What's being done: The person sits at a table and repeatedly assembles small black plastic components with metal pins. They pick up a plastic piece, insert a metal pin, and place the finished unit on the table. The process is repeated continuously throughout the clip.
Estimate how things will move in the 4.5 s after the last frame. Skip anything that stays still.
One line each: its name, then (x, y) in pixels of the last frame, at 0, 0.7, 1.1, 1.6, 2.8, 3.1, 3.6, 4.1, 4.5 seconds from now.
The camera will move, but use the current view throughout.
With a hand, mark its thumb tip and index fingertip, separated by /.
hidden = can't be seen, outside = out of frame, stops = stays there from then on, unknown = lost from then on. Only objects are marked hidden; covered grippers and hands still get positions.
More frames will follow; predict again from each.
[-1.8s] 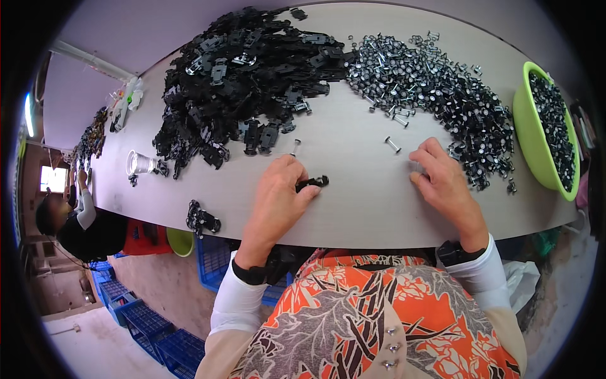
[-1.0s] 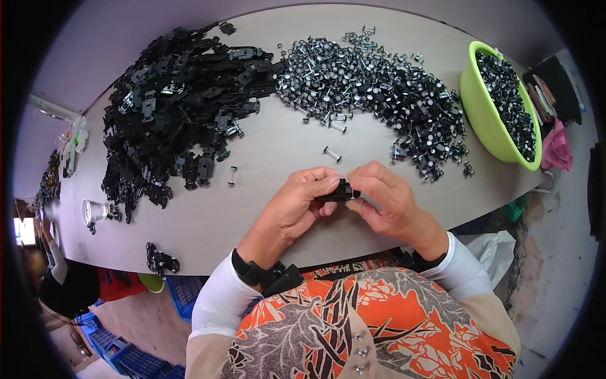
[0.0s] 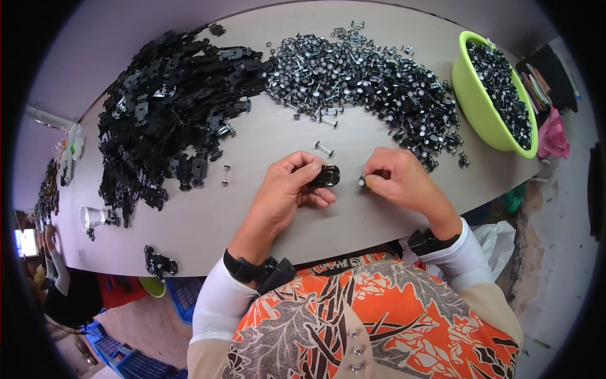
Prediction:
black plastic toy car chassis: (322, 176) (323, 178) (319, 187) (312, 189) hidden hidden hidden hidden hidden
wheeled axle with black gearbox: (364, 180) (351, 169) (324, 182) (315, 185) hidden hidden hidden hidden hidden
metal axle pin with wheels: (226, 175) (226, 175) (226, 175) (226, 175) (226, 175) (257, 164) (336, 158) (355, 173) (356, 177)
left hand: (318, 161)/(322, 166) (318, 157)/(327, 168) (303, 164)/(325, 176) (306, 173)/(318, 185) (206, 214)/(198, 210) (261, 167)/(253, 166) (314, 149)/(309, 138) (200, 163)/(193, 159) (225, 188)/(214, 173)
right hand: (370, 177)/(370, 176) (363, 175)/(357, 168) (342, 186)/(332, 182) (324, 196)/(321, 193) (327, 161)/(322, 158) (372, 142)/(369, 134) (388, 115)/(386, 112) (343, 139)/(340, 126) (353, 182)/(354, 168)

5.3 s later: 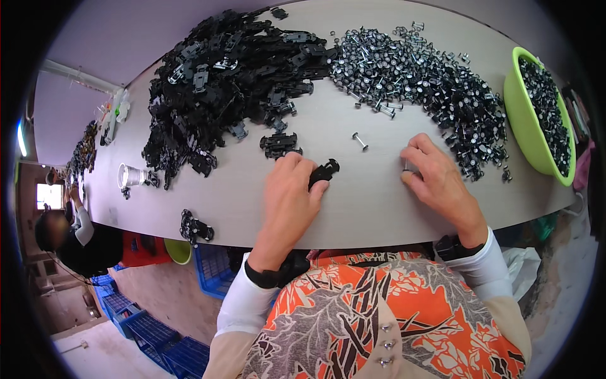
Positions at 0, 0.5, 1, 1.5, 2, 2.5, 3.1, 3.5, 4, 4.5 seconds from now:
black plastic toy car chassis: (322, 173) (343, 150) (375, 167) (371, 176) (376, 176) (376, 179) (379, 170) (380, 170) (376, 171) (373, 179)
metal axle pin with wheels: (405, 166) (398, 165) (393, 163) (381, 177) (384, 178) (386, 181) (389, 172) hidden hidden hidden
wheeled axle with black gearbox: hidden hidden hidden hidden hidden (429, 150) (411, 157) (387, 166) (378, 170) (375, 177)
left hand: (320, 183)/(311, 172) (342, 162)/(345, 151) (372, 163)/(372, 160) (372, 158)/(377, 166) (371, 157)/(369, 166) (374, 163)/(375, 169) (370, 149)/(379, 160) (365, 148)/(383, 161) (369, 154)/(378, 169) (370, 166)/(367, 177)
right hand: (409, 173)/(410, 162) (402, 175)/(398, 152) (398, 176)/(395, 149) (381, 188)/(374, 162) (405, 195)/(406, 183) (439, 155)/(437, 147) (423, 159)/(421, 159) (402, 173)/(397, 167) (390, 182)/(390, 180) (377, 187)/(374, 171)

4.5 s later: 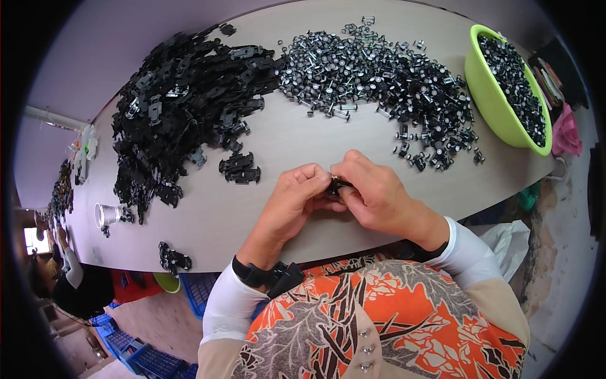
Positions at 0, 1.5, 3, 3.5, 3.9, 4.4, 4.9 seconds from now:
black plastic toy car chassis: (236, 164) (246, 161) (345, 180) (346, 183) (334, 173) (341, 175) (339, 177)
metal axle pin with wheels: hidden (365, 150) (363, 179) (353, 175) (345, 172) (354, 174) hidden
wheeled axle with black gearbox: hidden hidden hidden hidden (382, 159) (366, 161) (341, 175)
left hand: (329, 174)/(328, 185) (256, 187)/(254, 164) (342, 166)/(345, 175) (340, 168)/(343, 176) (329, 158)/(335, 160) (325, 155)/(345, 161) (328, 164)/(338, 176)
right hand: (340, 194)/(333, 179) (372, 158)/(367, 146) (362, 187)/(355, 165) (359, 193)/(352, 173) (391, 162)/(388, 159) (377, 165)/(373, 164) (355, 181)/(351, 179)

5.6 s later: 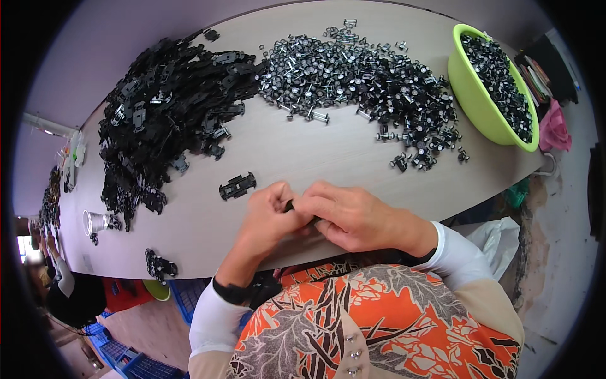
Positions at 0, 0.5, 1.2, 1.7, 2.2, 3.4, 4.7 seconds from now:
black plastic toy car chassis: (238, 186) (238, 186) (257, 178) (295, 176) (320, 180) (311, 175) (308, 206)
metal axle pin with wheels: hidden (320, 113) (340, 163) (347, 160) (334, 181) hidden hidden
left hand: (307, 211)/(287, 210) (211, 284)/(200, 279) (260, 179)/(252, 164) (300, 168)/(297, 169) (313, 162)/(318, 173) (298, 157)/(319, 163) (304, 192)/(297, 198)
right hand: (322, 221)/(301, 209) (328, 118)/(328, 112) (332, 170)/(339, 151) (346, 173)/(345, 156) (333, 190)/(329, 175) (326, 179)/(321, 175) (325, 201)/(312, 198)

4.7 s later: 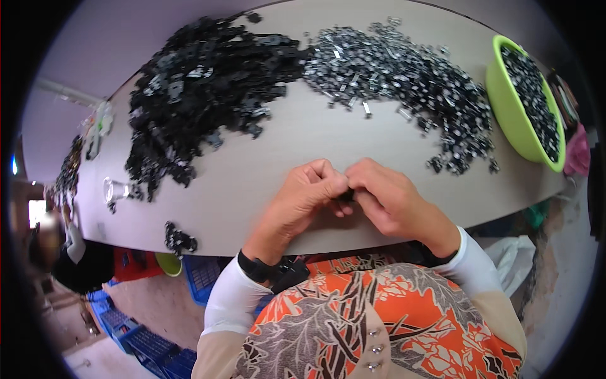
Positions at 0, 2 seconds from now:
left hand: (343, 179)/(335, 185) (282, 140)/(276, 111)
right hand: (363, 191)/(352, 186) (370, 123)/(361, 112)

